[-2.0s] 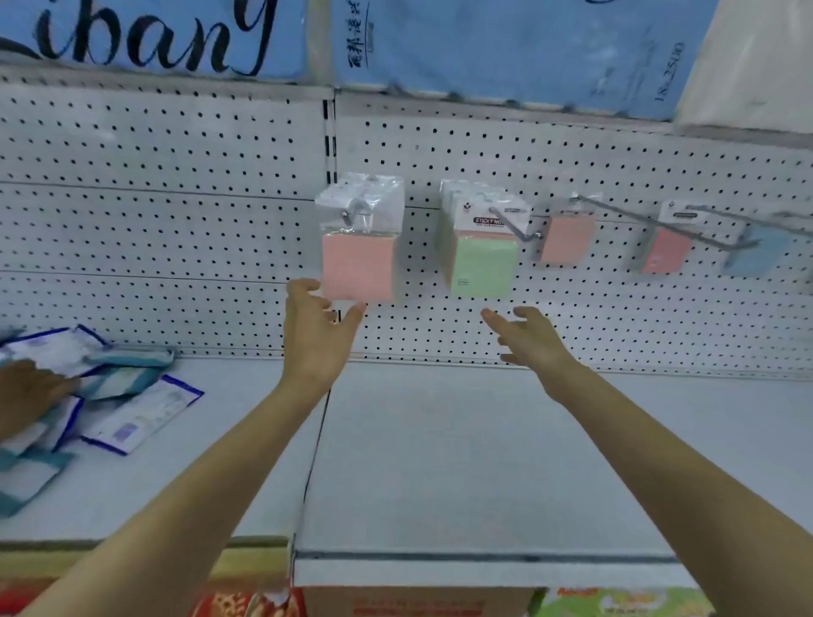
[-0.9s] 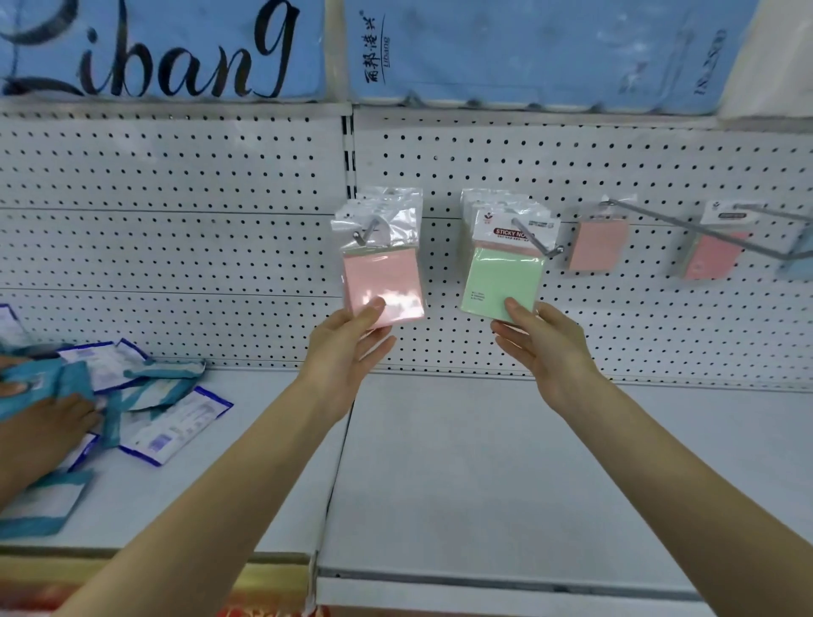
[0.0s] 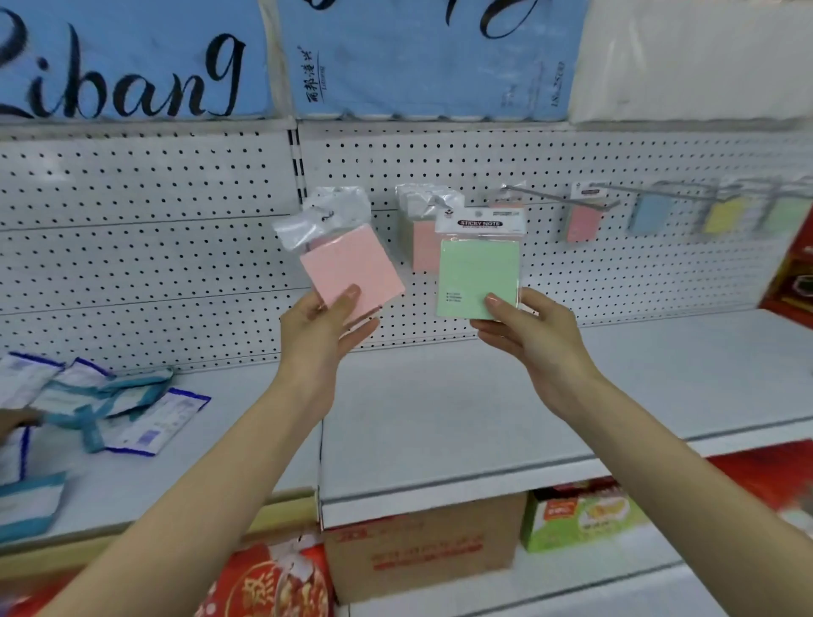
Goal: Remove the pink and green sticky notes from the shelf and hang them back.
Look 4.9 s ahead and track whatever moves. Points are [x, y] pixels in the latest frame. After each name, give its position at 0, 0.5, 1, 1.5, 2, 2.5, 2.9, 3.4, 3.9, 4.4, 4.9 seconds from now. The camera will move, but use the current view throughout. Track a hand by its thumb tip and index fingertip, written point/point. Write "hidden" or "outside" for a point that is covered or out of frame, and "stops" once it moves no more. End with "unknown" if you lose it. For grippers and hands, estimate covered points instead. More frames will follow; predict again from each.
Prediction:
light pink sticky note pack: [347, 263] [450, 267] [712, 283] outside outside outside outside outside outside outside outside
green sticky note pack with white label: [479, 267] [561, 270] outside outside outside outside outside outside outside outside outside
left hand: [356, 291]/[358, 281] [457, 301]/[459, 290] [728, 309]/[721, 303] outside outside outside outside outside outside outside outside
right hand: [488, 298]/[484, 295] [580, 303]/[571, 301] outside outside outside outside outside outside outside outside outside

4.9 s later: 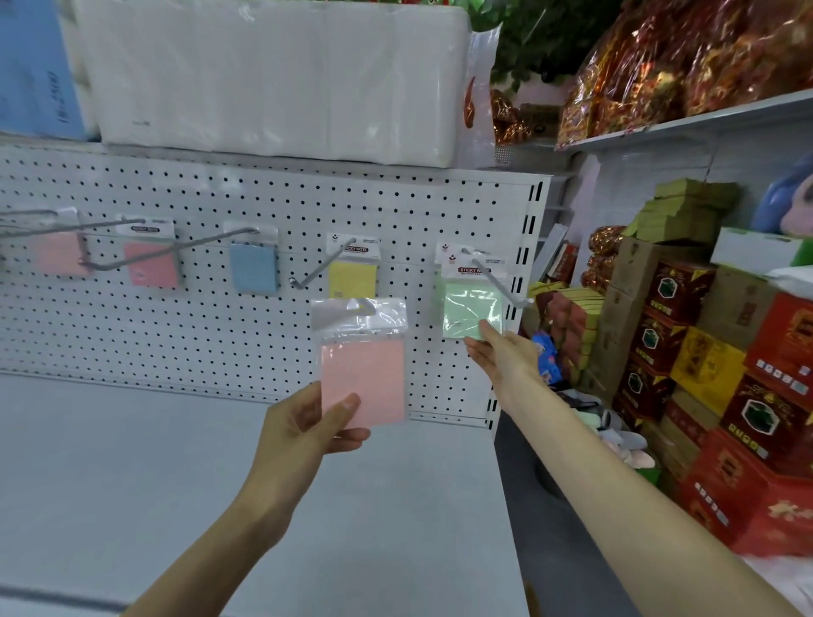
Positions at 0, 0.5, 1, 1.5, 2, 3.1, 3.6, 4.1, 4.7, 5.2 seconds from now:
light pink sticky note pack: [362, 368] [349, 363] [271, 378] outside outside outside outside outside [49, 246] [50, 243]
green sticky note pack with white label: [473, 303] [463, 289] stops
left hand: [352, 397]/[362, 386] [337, 390]/[347, 377] [247, 401]/[270, 398] outside outside outside outside outside [10, 262]/[15, 219] [4, 274]/[12, 231]
right hand: [479, 322]/[486, 327] [465, 310]/[466, 318] [301, 397]/[301, 410] outside outside outside outside outside [56, 260]/[57, 268] [55, 257]/[79, 284]

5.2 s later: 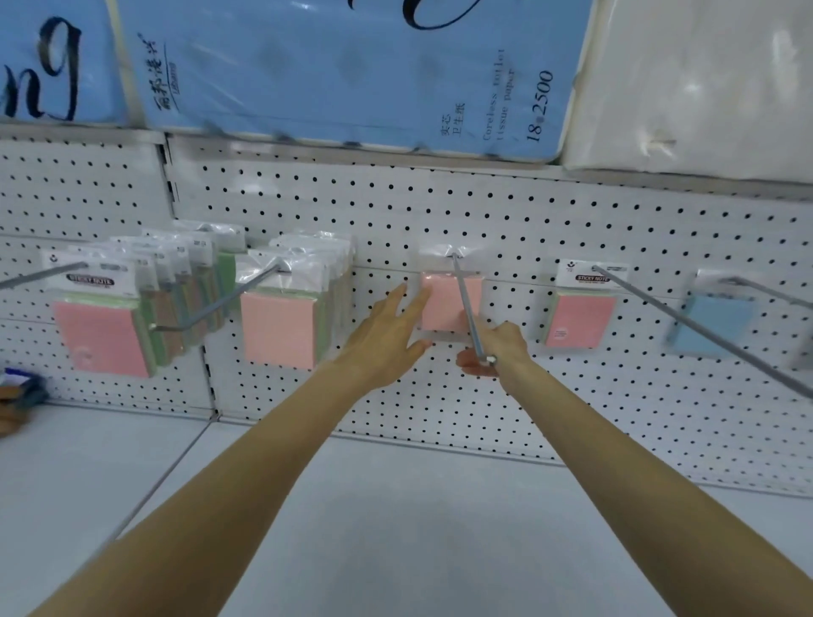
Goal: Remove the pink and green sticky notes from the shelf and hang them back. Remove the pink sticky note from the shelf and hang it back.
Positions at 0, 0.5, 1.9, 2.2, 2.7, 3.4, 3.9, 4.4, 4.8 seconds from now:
deep pink sticky note pack with white label: [100, 326] [100, 326] [109, 321] [118, 322] outside outside [65, 501] [268, 361] [265, 337]
light pink sticky note pack: [280, 319] [280, 319] [240, 315] [259, 323] [169, 365] [122, 604] [480, 550] [475, 461] [477, 423]
left hand: [427, 339]/[427, 281] [342, 403]/[351, 353] [77, 353]/[85, 350] [99, 355]/[106, 369] outside outside [24, 579]/[54, 582] [235, 409]/[254, 418] [235, 384]/[254, 381]
right hand: [460, 311]/[467, 342] [402, 360]/[419, 348] [245, 359]/[253, 368] [244, 349]/[270, 343] [162, 399]/[180, 387] outside/[178, 610] [487, 597]/[475, 548] [482, 493]/[473, 465] [483, 448]/[472, 428]

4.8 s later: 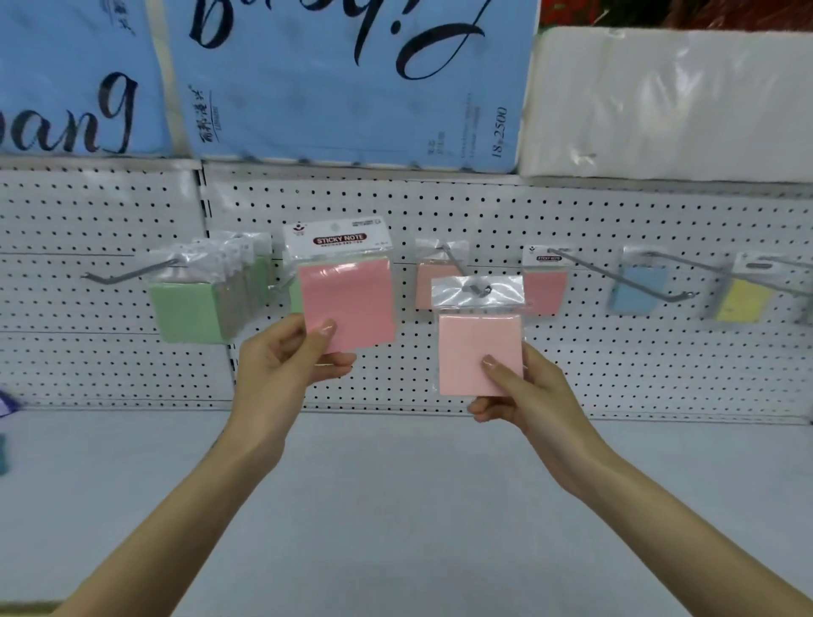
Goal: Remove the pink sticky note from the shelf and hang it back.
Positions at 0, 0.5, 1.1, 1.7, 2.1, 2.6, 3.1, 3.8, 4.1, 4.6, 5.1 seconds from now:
deep pink sticky note pack with white label: [346, 290] [311, 290] [318, 292] [368, 335] [482, 390] [746, 467] [706, 355] [671, 355] [602, 313] [549, 288] [544, 286]
light pink sticky note pack: [480, 342] [447, 297] [442, 280] stops
left hand: [327, 322]/[341, 318] [298, 320]/[304, 332] [299, 324]/[312, 320] [351, 366]/[365, 364] [460, 422]/[475, 421] [667, 382]/[679, 389] [654, 288]/[658, 282] [625, 291]/[623, 289] [563, 259]/[550, 253] [533, 282]/[523, 241] [541, 293]/[524, 256]
right hand: [485, 358]/[476, 349] [448, 313]/[449, 320] [441, 293]/[445, 301] [442, 345]/[437, 358] [526, 408]/[515, 420] [782, 473]/[779, 486] [734, 379]/[727, 390] [698, 372]/[691, 385] [620, 329]/[620, 341] [562, 297]/[559, 307] [581, 311]/[584, 325]

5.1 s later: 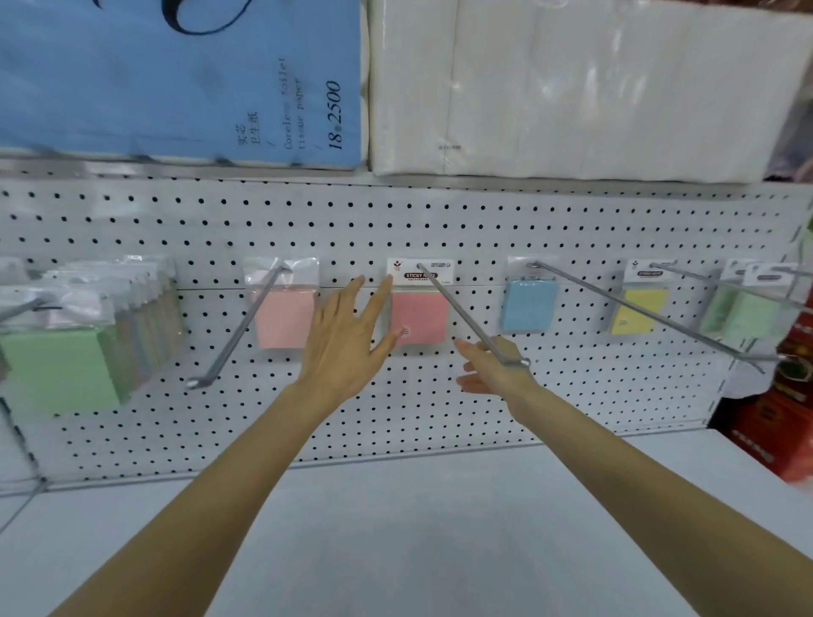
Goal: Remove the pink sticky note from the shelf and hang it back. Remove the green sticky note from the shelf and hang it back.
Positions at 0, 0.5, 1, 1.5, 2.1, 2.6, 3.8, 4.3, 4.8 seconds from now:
green sticky note pack: [61, 357] [61, 357] [61, 357] [61, 357] [61, 357] [47, 362] outside hidden outside
left hand: [399, 325]/[383, 276] [309, 523]/[300, 407] outside outside outside outside outside unknown
right hand: [455, 340]/[464, 354] [417, 490]/[444, 402] [4, 598]/[152, 445] [47, 412]/[143, 366] [47, 414]/[85, 395] [19, 427]/[76, 415] outside unknown

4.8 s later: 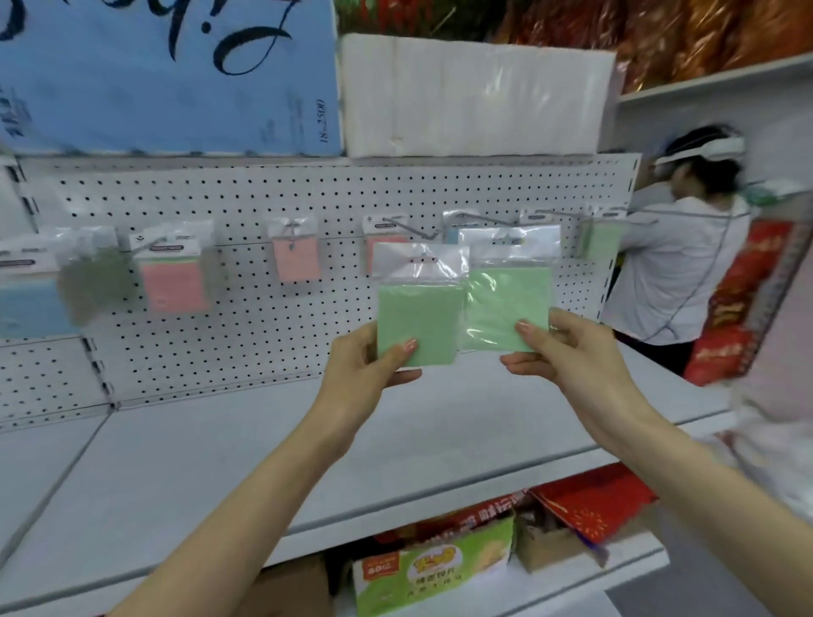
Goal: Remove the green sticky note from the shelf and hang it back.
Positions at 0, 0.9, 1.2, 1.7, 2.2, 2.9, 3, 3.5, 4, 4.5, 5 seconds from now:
green sticky note pack: [419, 312] [655, 276] [678, 264] [688, 260] [682, 267] [656, 263] [650, 262] [626, 262] [647, 262] [731, 259] [744, 251]
green sticky note pack: [507, 295] [755, 246] [772, 239] [779, 242] [772, 241] [699, 238] [679, 233] [637, 228] [710, 211] stops
left hand: [410, 343]/[415, 323] [658, 290]/[659, 282] [683, 278]/[680, 270] [693, 276]/[694, 266] [687, 282]/[687, 272] [661, 277]/[658, 268] [656, 275]/[652, 267] [632, 276]/[628, 269] [654, 275]/[649, 269] [734, 239]/[728, 240] [725, 217]/[731, 227]
right hand: [518, 324]/[514, 325] [768, 257]/[765, 249] [775, 251]/[769, 247] [772, 255]/[762, 250] [760, 253]/[751, 248] [689, 247]/[677, 248] [669, 243]/[658, 245] [622, 243]/[616, 249] [664, 260]/[650, 271] [751, 275]/[739, 280] [765, 263]/[755, 267]

